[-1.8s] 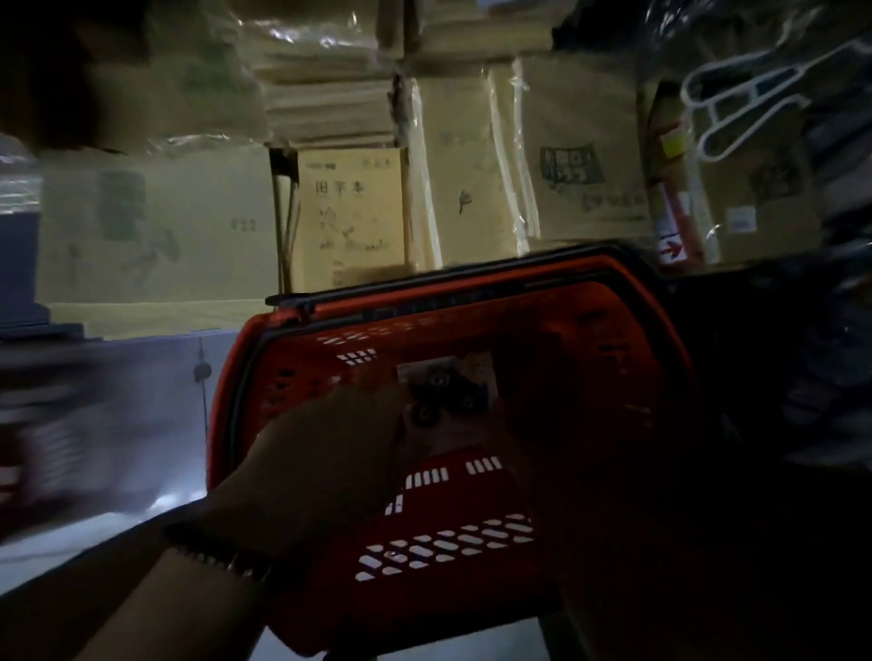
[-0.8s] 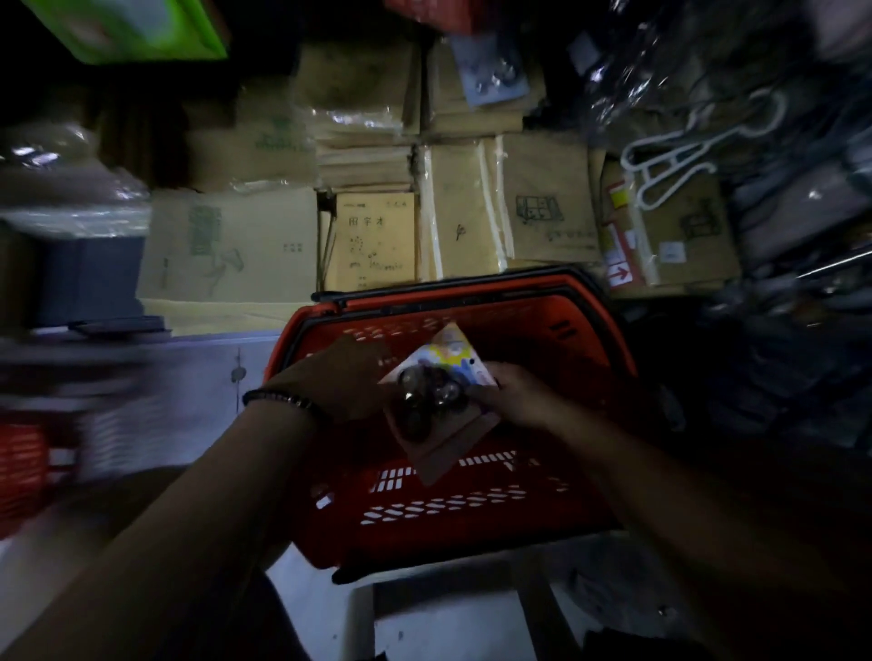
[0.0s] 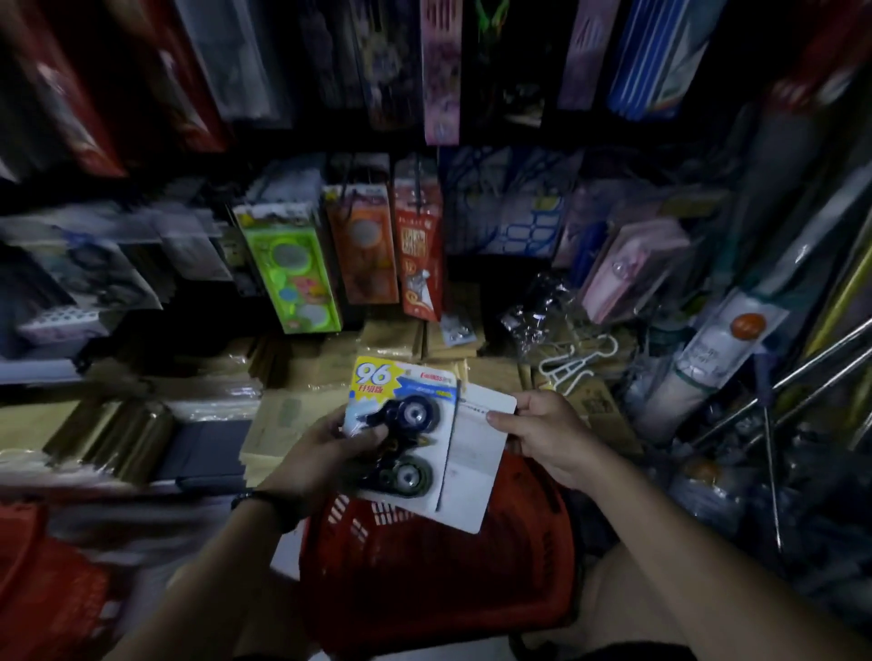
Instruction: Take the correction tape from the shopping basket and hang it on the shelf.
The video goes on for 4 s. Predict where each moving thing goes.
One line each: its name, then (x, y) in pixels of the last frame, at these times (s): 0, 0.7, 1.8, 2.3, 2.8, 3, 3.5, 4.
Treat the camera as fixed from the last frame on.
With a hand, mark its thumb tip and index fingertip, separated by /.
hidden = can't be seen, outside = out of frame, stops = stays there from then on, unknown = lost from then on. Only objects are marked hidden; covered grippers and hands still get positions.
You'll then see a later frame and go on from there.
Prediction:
yellow-blue 96 correction tape pack: (398, 433) (389, 310) (315, 175) outside outside outside outside outside
yellow-blue 96 correction tape pack: (466, 452) (442, 343) (428, 226) outside outside outside outside outside
left hand: (383, 438)/(389, 419) (412, 321)/(395, 296) (370, 234)/(340, 180) outside outside outside outside outside
right hand: (488, 420)/(482, 414) (412, 287)/(420, 297) (460, 270)/(490, 151) outside outside outside outside outside

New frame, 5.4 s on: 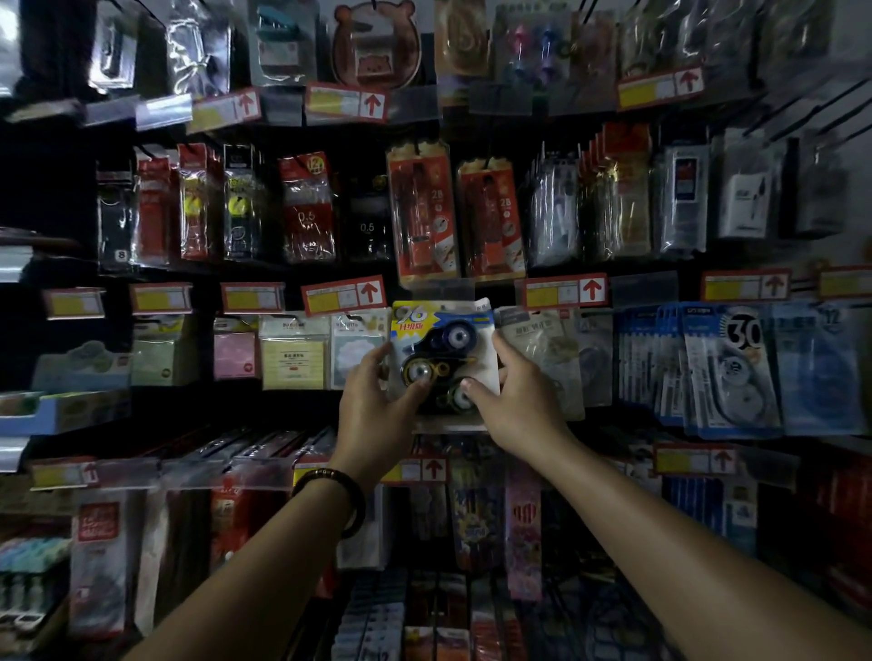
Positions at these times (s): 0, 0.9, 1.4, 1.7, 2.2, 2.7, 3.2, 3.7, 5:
beige correction tape packs: (545, 361) (545, 361) (545, 361) (545, 361) (545, 361) (545, 361) (545, 361) (545, 361) (526, 356)
left hand: (429, 370)/(388, 335) (443, 384)/(415, 328) (445, 383)/(424, 316) (447, 384)/(425, 318) (445, 380)/(426, 318) (447, 383)/(425, 322) (454, 391)/(421, 325) (495, 448)/(496, 385) (516, 447)/(517, 398)
right hand: (463, 378)/(499, 325) (449, 398)/(497, 324) (450, 385)/(499, 340) (449, 387)/(489, 328) (443, 402)/(483, 319) (442, 401)/(482, 324) (450, 394)/(485, 326) (551, 428)/(554, 371) (535, 397)/(529, 349)

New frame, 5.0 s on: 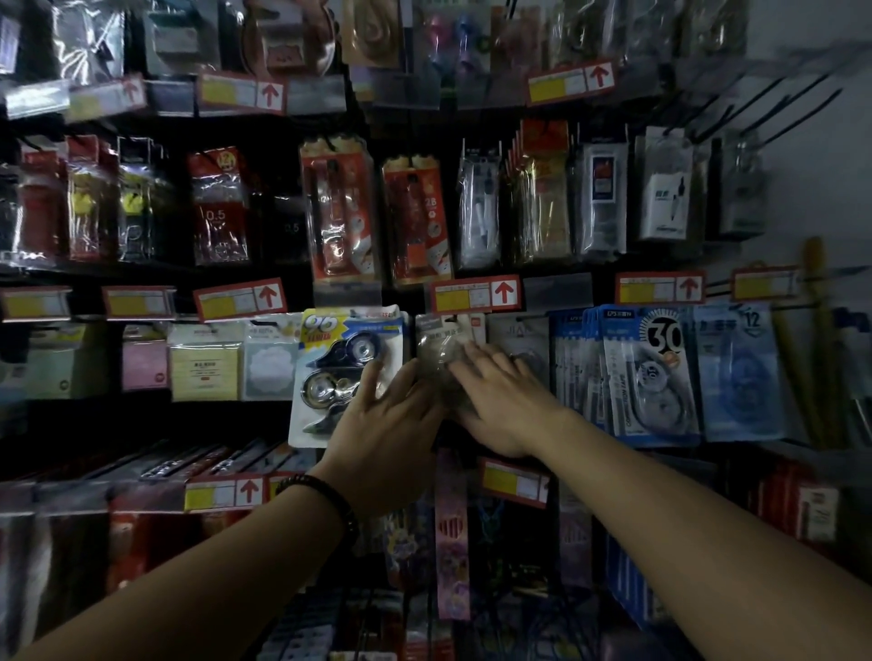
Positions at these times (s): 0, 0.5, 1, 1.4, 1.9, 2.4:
blue 30 correction tape packs: (644, 375) (638, 378) (635, 370) (619, 367) (626, 367) (636, 369)
left hand: (423, 461)/(429, 408) (601, 470)/(597, 392) (646, 450)/(635, 361) (635, 410)/(617, 358) (657, 420)/(648, 371) (723, 455)/(734, 391)
right hand: (452, 406)/(449, 355) (638, 424)/(630, 380) (655, 422)/(655, 360) (637, 395)/(637, 358) (679, 400)/(670, 360) (755, 432)/(763, 363)

